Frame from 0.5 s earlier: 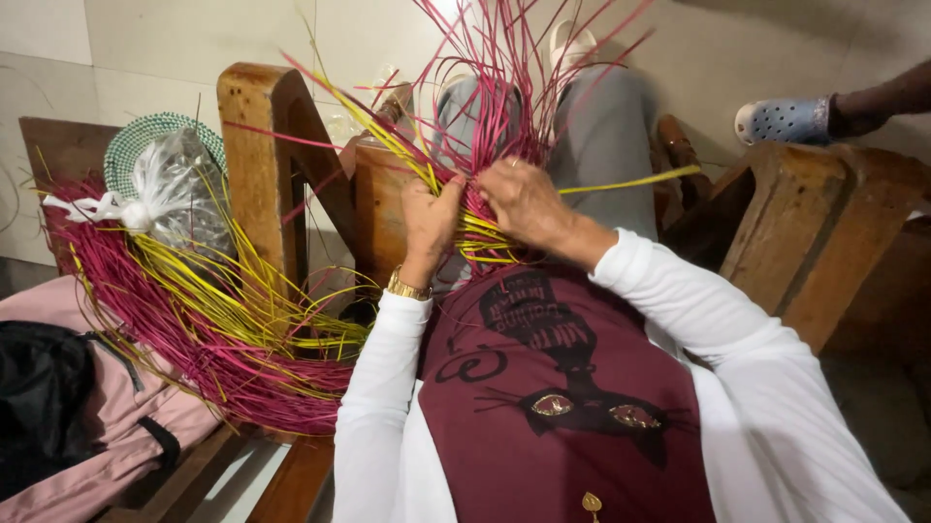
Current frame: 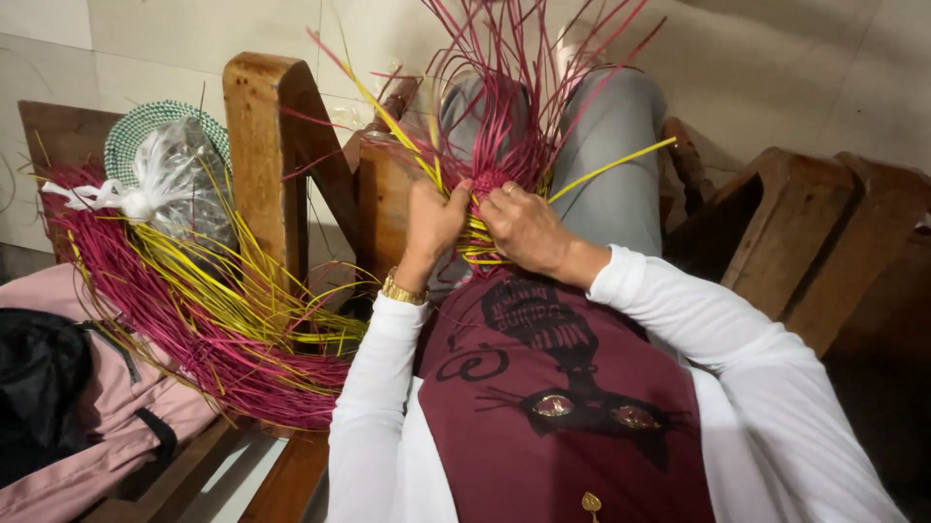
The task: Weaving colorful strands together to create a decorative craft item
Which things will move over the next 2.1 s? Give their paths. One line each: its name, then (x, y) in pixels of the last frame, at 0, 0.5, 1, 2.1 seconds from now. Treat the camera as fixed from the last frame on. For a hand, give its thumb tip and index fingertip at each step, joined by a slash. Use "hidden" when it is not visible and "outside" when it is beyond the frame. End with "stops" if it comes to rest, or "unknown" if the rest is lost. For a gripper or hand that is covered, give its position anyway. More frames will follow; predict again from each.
left hand: (462, 190)/(459, 200) (467, 177)/(466, 171) (470, 172)/(468, 175) (448, 161)/(431, 170)
right hand: (485, 217)/(491, 222) (468, 208)/(451, 204) (476, 212)/(462, 204) (490, 183)/(482, 171)

